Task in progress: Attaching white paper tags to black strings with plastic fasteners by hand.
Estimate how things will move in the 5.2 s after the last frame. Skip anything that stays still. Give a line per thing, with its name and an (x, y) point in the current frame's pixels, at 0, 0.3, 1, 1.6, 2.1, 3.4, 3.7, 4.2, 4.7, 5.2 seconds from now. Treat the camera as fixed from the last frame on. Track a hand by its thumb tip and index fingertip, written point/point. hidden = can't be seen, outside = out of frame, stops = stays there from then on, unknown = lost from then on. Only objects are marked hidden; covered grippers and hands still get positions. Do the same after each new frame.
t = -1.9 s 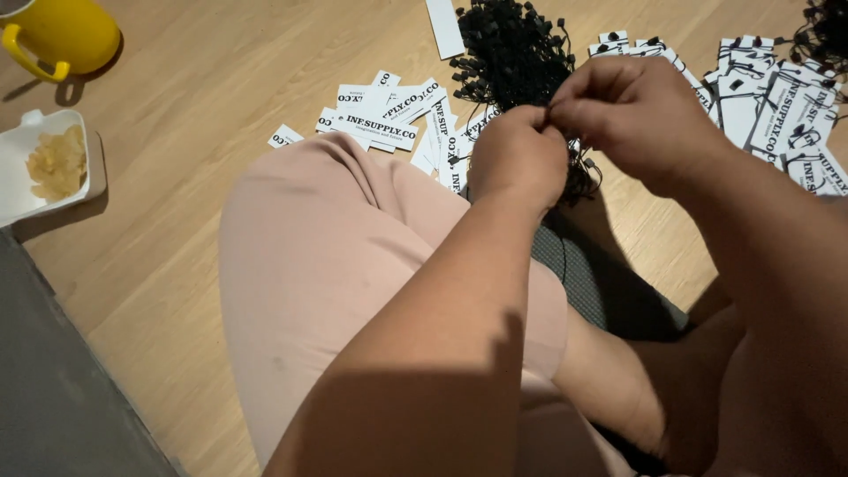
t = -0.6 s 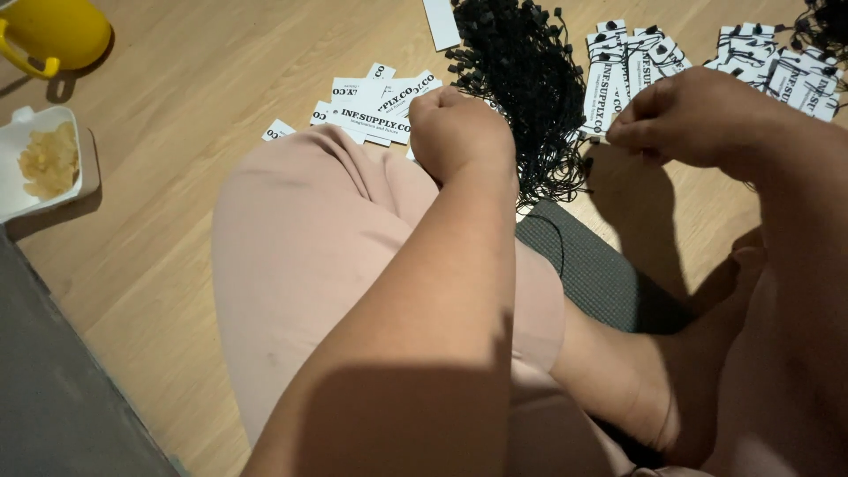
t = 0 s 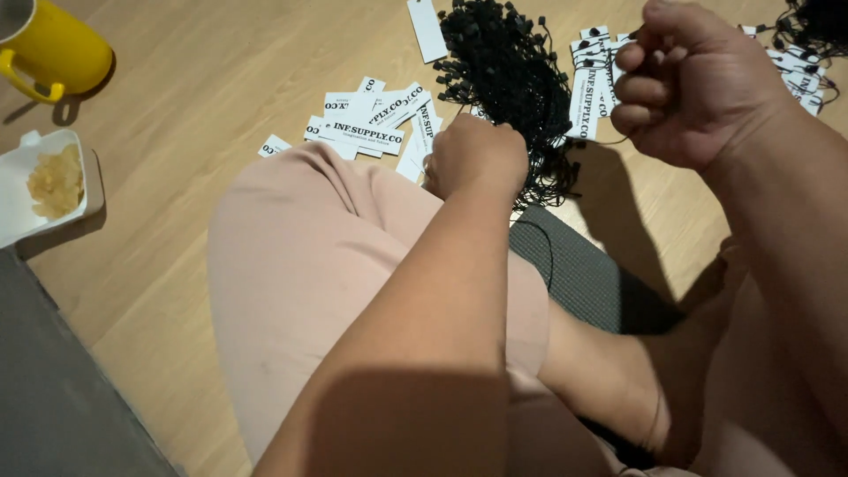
white paper tag: hidden hidden hidden (419, 85) hidden (567, 134) (525, 92) (537, 101) (518, 158) (516, 189)
black string with plastic fastener: (613, 86) (577, 89) (615, 159) (609, 163) (606, 163) (596, 183) (602, 171) (595, 166) stops
left hand: (499, 131)/(488, 144) (460, 135)/(434, 125) (434, 154)/(411, 142) (413, 133)/(407, 125) (409, 100)/(412, 90) (571, 149)/(552, 99) (522, 99)/(525, 119) (542, 121)/(547, 98) (546, 105)/(554, 116) (518, 105)/(532, 109)
right hand: (657, 14)/(663, 44) (599, 64)/(592, 70) (599, 64)/(596, 70) (596, 69)/(590, 73) (587, 81)/(581, 73) (573, 102)/(568, 118) (571, 86)/(561, 101) (557, 102)/(559, 94) (558, 109)/(555, 103) (544, 113)/(546, 116)

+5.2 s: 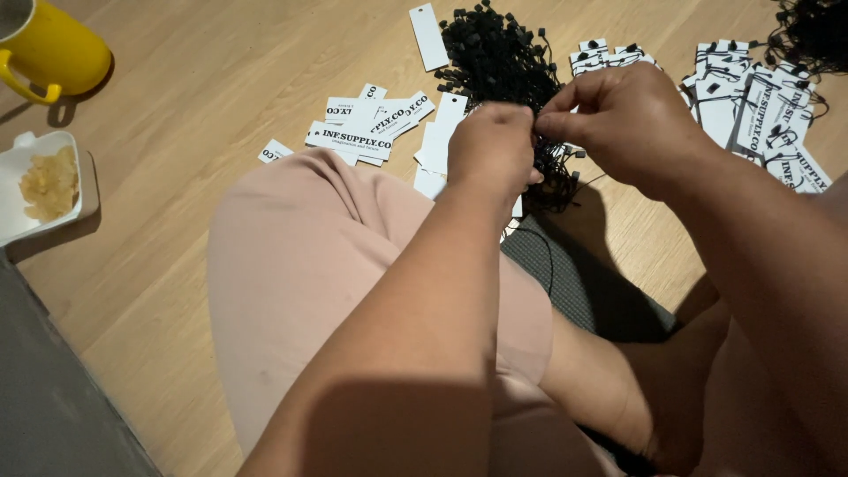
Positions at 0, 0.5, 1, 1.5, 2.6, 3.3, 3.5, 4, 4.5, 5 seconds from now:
white paper tag: (518, 199) (531, 147) (525, 156) (519, 164) (554, 179) (507, 170) (509, 127) (521, 130) (523, 197) (528, 171)
black string with plastic fastener: (594, 178) (547, 121) (554, 107) (538, 124) (553, 109) (511, 143) (524, 142) (533, 108) (539, 123) (537, 121)
left hand: (521, 117)/(534, 121) (526, 106)/(544, 128) (539, 99)/(553, 120) (515, 111)/(535, 117) (560, 145)/(571, 133) (484, 145)/(488, 123) (492, 134)/(498, 109) (510, 112)/(512, 109) (531, 107)/(535, 135) (521, 100)/(527, 122)
right hand: (546, 125)/(548, 127) (561, 120)/(561, 126) (558, 112)/(569, 122) (547, 118)/(547, 133) (552, 116)/(552, 125) (580, 87)/(587, 95) (538, 154)/(524, 146) (553, 116)/(549, 109) (546, 123)/(552, 132) (545, 126)/(554, 124)

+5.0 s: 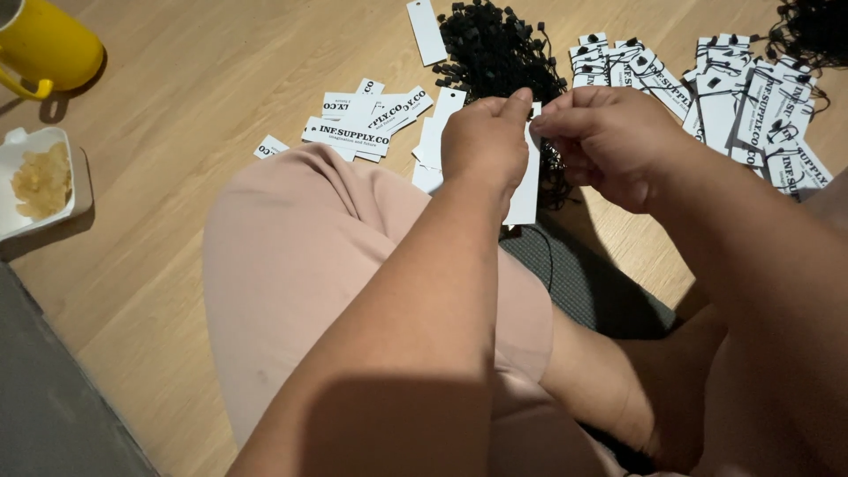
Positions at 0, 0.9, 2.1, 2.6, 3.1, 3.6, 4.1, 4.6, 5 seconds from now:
white paper tag: (526, 170) (528, 191) hidden (523, 109) (520, 147) (518, 154) (525, 147) (524, 162) (523, 173)
black string with plastic fastener: (535, 119) (546, 145) hidden (532, 112) (528, 104) (529, 112) (534, 108) (531, 112) (528, 115)
left hand: (519, 98)/(525, 120) (539, 109)/(552, 128) (525, 93)/(543, 136) (517, 107)/(526, 124) (511, 99)/(511, 114) (514, 104)/(531, 133) (520, 97)/(536, 110) (518, 104)/(538, 138) (511, 109)/(530, 131)
right hand: (543, 124)/(552, 123) (541, 129)/(540, 131) (533, 122)/(532, 137) (537, 121)/(540, 134) (539, 108)/(546, 118) (535, 124)/(535, 135) (547, 114)/(547, 120) (540, 126)/(542, 137) (540, 124)/(540, 137)

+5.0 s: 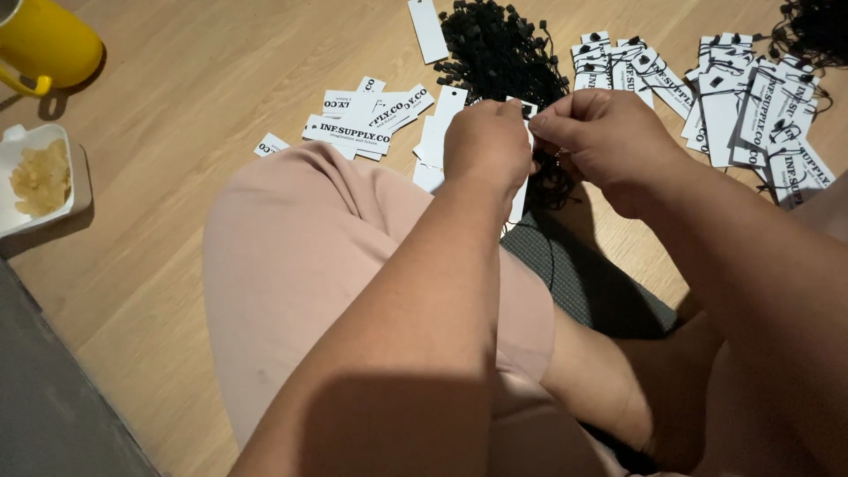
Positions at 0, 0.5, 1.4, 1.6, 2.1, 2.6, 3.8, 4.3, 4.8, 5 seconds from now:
white paper tag: (522, 172) (531, 155) (669, 119) (679, 112) (637, 132) stops
black string with plastic fastener: (527, 114) (535, 99) (717, 98) (723, 91) (726, 88) (726, 88) hidden hidden hidden hidden
white paper tag: (444, 117) (444, 117) (444, 117) (444, 117) (444, 117) (469, 96) (495, 85) (522, 54) (570, 71) (569, 77)
black string with plastic fastener: hidden hidden hidden hidden hidden (544, 166) (606, 44) (586, 55) (617, 158) (619, 161)
left hand: (510, 107)/(529, 130) (524, 86)/(528, 108) (499, 183)/(487, 178) (488, 168)/(477, 168) (453, 157)/(430, 140) (451, 149)/(451, 146) (466, 96)/(479, 113) (488, 98)/(491, 107) (510, 105)/(513, 114) (505, 106)/(507, 116)
right hand: (539, 123)/(539, 136) (542, 103)/(544, 111) (733, 120)/(715, 105) (742, 131)/(728, 108) (587, 129)/(591, 122) (555, 168)/(555, 161) (609, 41)/(603, 41) (585, 62)/(587, 75) (590, 51)/(585, 65) (599, 59)/(586, 78)

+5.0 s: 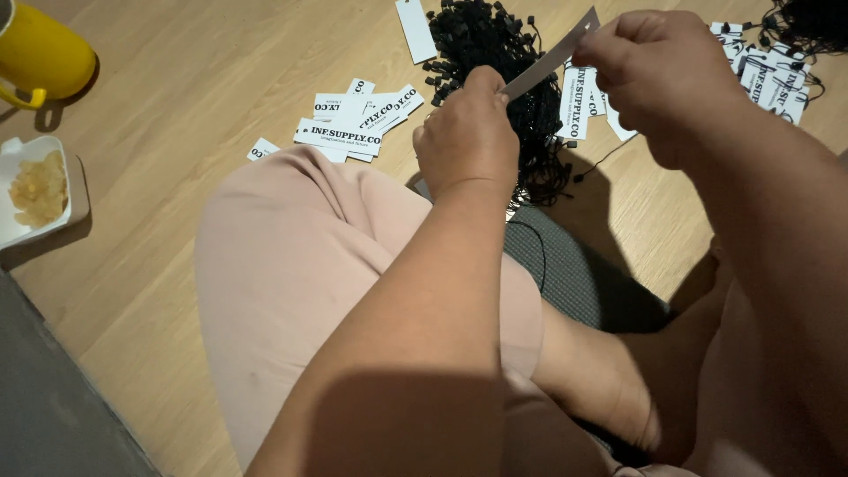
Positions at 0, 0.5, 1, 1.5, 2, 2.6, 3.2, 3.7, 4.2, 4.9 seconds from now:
white paper tag: (551, 60) (557, 73) (559, 77) (558, 76) (560, 85) (549, 129) (526, 169) (526, 151) (523, 143) (529, 117)
black string with plastic fastener: (612, 148) (651, 142) (644, 140) (639, 134) (630, 140) (632, 161) (613, 169) (602, 170) (607, 175) (605, 164)
left hand: (496, 95)/(499, 105) (499, 102)/(503, 104) (501, 108)/(508, 106) (506, 105)/(506, 111) (522, 97)/(511, 117) (545, 95)/(552, 127) (542, 114)/(541, 134) (525, 97)/(539, 116) (532, 98)/(539, 104) (524, 100)/(530, 113)
right hand: (590, 44)/(578, 65) (604, 47)/(607, 71) (599, 52)/(603, 65) (592, 70)/(602, 56) (588, 79)/(599, 69) (567, 119)/(563, 120) (546, 128)/(545, 106) (551, 121)/(548, 84) (550, 104)/(558, 75) (542, 97)/(532, 109)

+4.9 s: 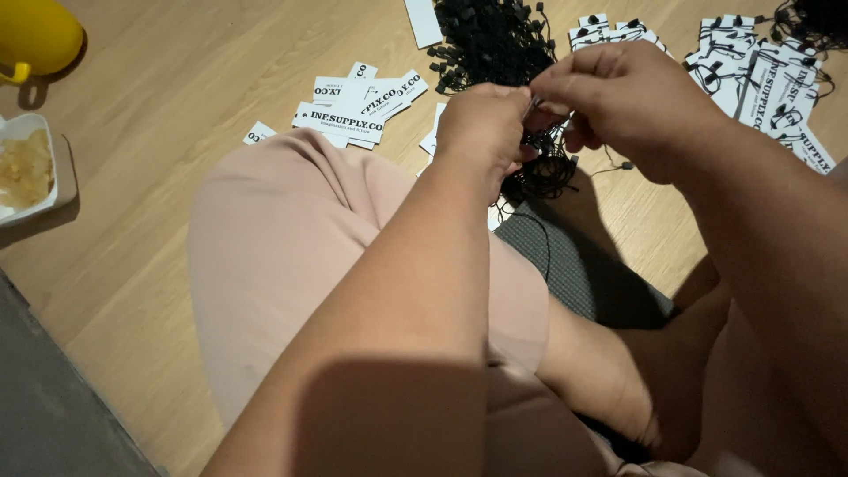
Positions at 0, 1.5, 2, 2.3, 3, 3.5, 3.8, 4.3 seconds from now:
white paper tag: (530, 111) (518, 143) (511, 192) (512, 187) (520, 147) (523, 128) (524, 116) (527, 96)
black string with plastic fastener: (607, 159) (529, 103) (547, 90) (545, 92) (540, 97) (540, 110) (535, 108) (527, 104)
left hand: (525, 93)/(531, 106) (517, 102)/(517, 90) (539, 61)/(549, 114) (536, 84)/(552, 116) (530, 89)/(529, 101) (527, 94)/(534, 127) (522, 98)/(525, 134) (508, 81)/(520, 102)
right hand: (544, 90)/(534, 102) (544, 98)/(545, 114) (545, 87)/(551, 100) (537, 102)/(542, 114) (545, 92)/(558, 106) (537, 108)/(547, 123) (533, 114)/(546, 130) (539, 104)/(540, 109)

